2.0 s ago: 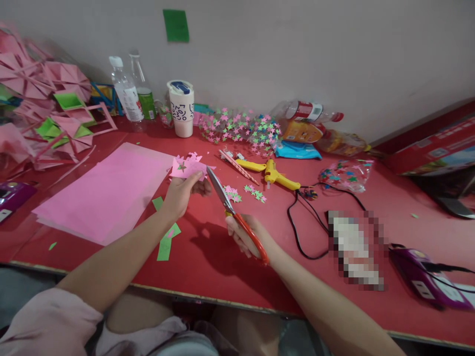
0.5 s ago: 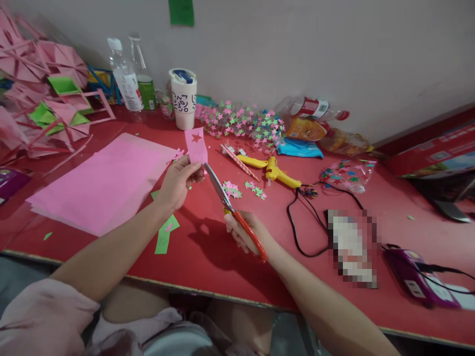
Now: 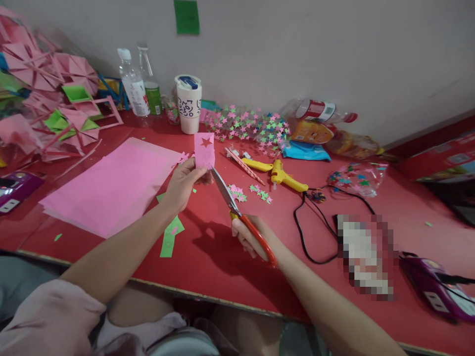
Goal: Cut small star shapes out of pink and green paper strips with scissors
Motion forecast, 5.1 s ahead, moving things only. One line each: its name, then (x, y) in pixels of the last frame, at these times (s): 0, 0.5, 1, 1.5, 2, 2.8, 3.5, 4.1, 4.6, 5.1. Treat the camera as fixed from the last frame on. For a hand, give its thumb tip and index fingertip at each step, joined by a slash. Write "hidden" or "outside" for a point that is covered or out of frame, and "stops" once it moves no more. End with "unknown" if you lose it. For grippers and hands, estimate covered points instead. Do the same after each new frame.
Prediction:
pink paper strip with star cutout: (205, 150) (205, 151) (206, 151) (206, 151) (207, 152) (209, 153) (208, 155) (204, 152) (200, 159) (201, 160)
left hand: (207, 167)/(207, 167) (207, 167)/(207, 166) (207, 167)/(208, 166) (208, 168)/(207, 167) (207, 167)/(207, 168) (208, 169)/(207, 172) (208, 169)/(207, 171) (206, 168)/(205, 173) (212, 170)/(212, 182) (213, 171)/(211, 181)

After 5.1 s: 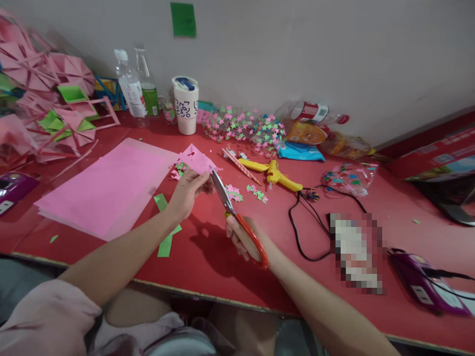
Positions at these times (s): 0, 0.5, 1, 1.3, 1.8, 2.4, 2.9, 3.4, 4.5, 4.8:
pink paper strip with star cutout: (197, 160) (199, 160) (208, 155) (209, 154) (211, 153) (218, 163) (217, 165) (219, 163) (219, 167) (219, 168)
left hand: (209, 171)/(208, 181) (211, 174)/(208, 182) (202, 166)/(197, 174) (204, 166)/(203, 174) (206, 168)/(201, 173) stops

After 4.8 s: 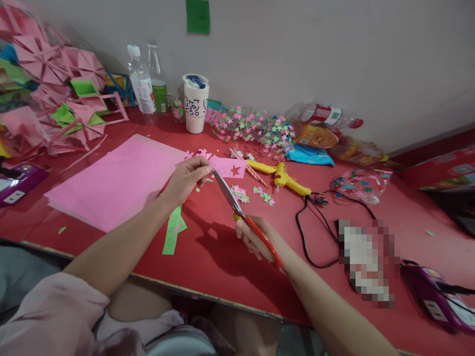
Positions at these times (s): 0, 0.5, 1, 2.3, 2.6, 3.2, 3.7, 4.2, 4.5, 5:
pink paper strip with star cutout: (229, 168) (229, 169) (229, 170) (228, 168) (226, 168) (225, 156) (224, 157) (225, 157) (225, 158) (228, 163)

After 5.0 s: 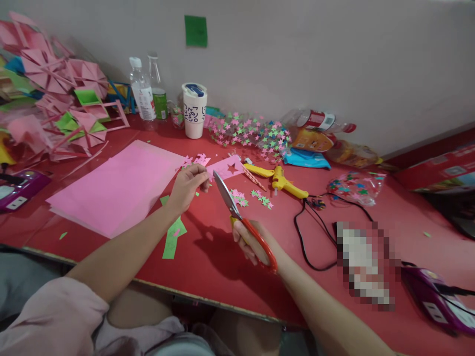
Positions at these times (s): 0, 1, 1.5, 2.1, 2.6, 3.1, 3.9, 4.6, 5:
pink paper strip with star cutout: (226, 168) (222, 176) (213, 175) (214, 174) (214, 175) (215, 177) (214, 180) (228, 177) (231, 178)

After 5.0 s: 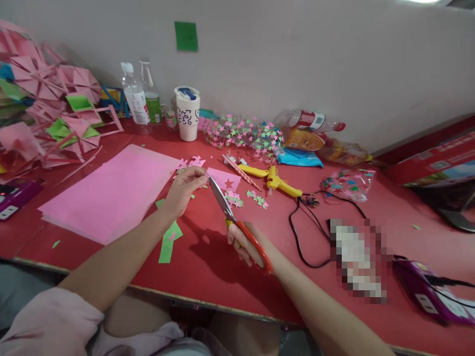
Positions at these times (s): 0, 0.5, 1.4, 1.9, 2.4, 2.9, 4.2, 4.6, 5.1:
red and yellow handled scissors: (235, 221) (234, 222) (233, 221) (233, 220) (256, 201) (276, 192) (249, 208) (243, 209) (239, 214)
pink paper strip with star cutout: (224, 180) (225, 182) (225, 181) (223, 192) (229, 204) (253, 190) (228, 200) (203, 169) (204, 172)
left hand: (208, 177)/(205, 181) (209, 178)/(206, 182) (209, 180)/(206, 184) (211, 182)/(206, 185) (218, 190)/(212, 192) (220, 199)/(218, 204) (223, 199)/(220, 200) (205, 173)/(201, 174) (203, 175)/(199, 181)
right hand: (224, 222)/(232, 240) (222, 221)/(229, 241) (223, 221)/(231, 240) (221, 220)/(232, 238) (235, 209)/(245, 216) (253, 197)/(261, 208) (233, 212)/(245, 222) (229, 218)/(246, 226) (226, 224)/(246, 234)

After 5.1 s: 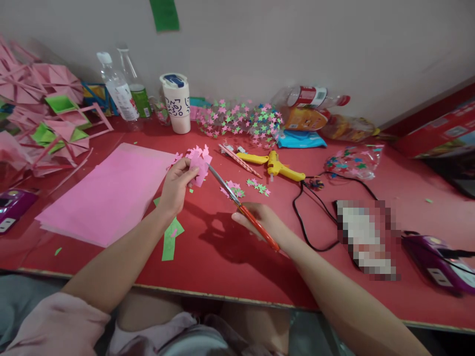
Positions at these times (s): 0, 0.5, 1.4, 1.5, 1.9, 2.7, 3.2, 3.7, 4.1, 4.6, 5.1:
pink paper strip with star cutout: (199, 164) (202, 164) (201, 170) (201, 170) (201, 169) (201, 170) (206, 174) stops
left hand: (199, 168)/(194, 174) (202, 165)/(198, 170) (203, 170)/(196, 174) (203, 170)/(196, 174) (202, 170)/(196, 175) (198, 164)/(194, 175) (204, 169)/(200, 183) (208, 171)/(203, 186) stops
right hand: (226, 216)/(248, 224) (228, 215)/(243, 226) (228, 212)/(241, 227) (227, 212)/(241, 228) (227, 213)/(241, 227) (225, 218)/(238, 226) (227, 217)/(236, 229) (224, 214)/(233, 232) (224, 217)/(232, 232) (225, 212)/(233, 232) (227, 212)/(237, 229)

